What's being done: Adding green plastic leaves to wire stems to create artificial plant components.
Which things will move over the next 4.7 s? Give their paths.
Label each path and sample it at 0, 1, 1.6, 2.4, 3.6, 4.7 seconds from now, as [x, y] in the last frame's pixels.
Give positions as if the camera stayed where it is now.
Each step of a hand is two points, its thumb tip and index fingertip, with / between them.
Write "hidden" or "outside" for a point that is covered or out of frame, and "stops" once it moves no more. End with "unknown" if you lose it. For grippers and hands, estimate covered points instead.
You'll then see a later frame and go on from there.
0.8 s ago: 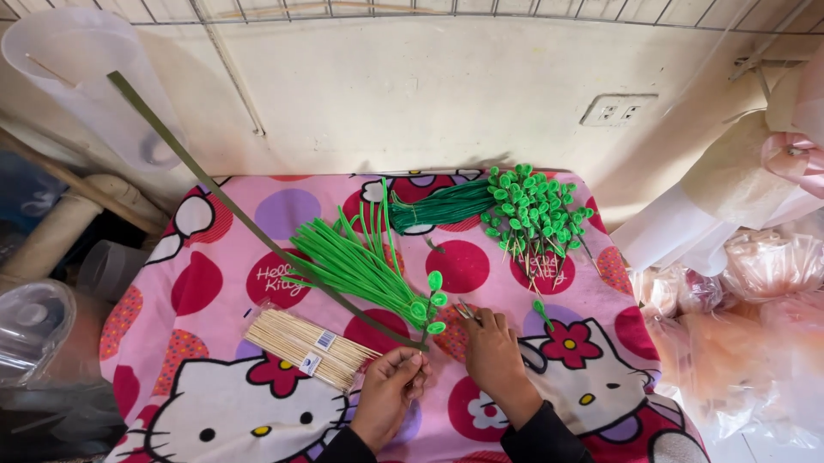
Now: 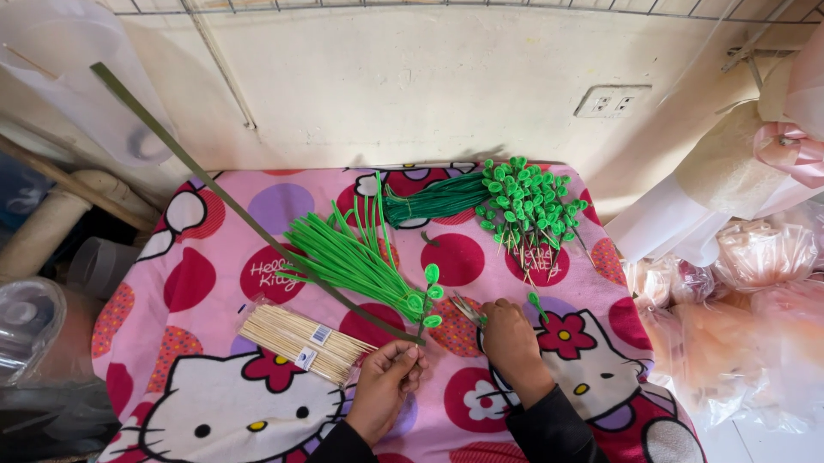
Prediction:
wire stem with green leaves: [426, 304] [418, 297] [427, 309] [375, 308] [428, 304] [439, 301]
single green leaf: [479, 319] [465, 322] [436, 347] [422, 338] [423, 334] [422, 325]
metal scissors: [479, 322] [489, 352] stops
left hand: [417, 352]/[420, 357] [412, 346]/[417, 350] [430, 353]/[427, 365] [409, 347]/[410, 348] [412, 347]/[425, 355] [420, 348]/[423, 333]
right hand: [499, 324]/[484, 315] [472, 320]/[461, 311] [441, 342]/[436, 339] [423, 344]/[422, 338] [431, 332]/[428, 338] [420, 335]/[422, 335]

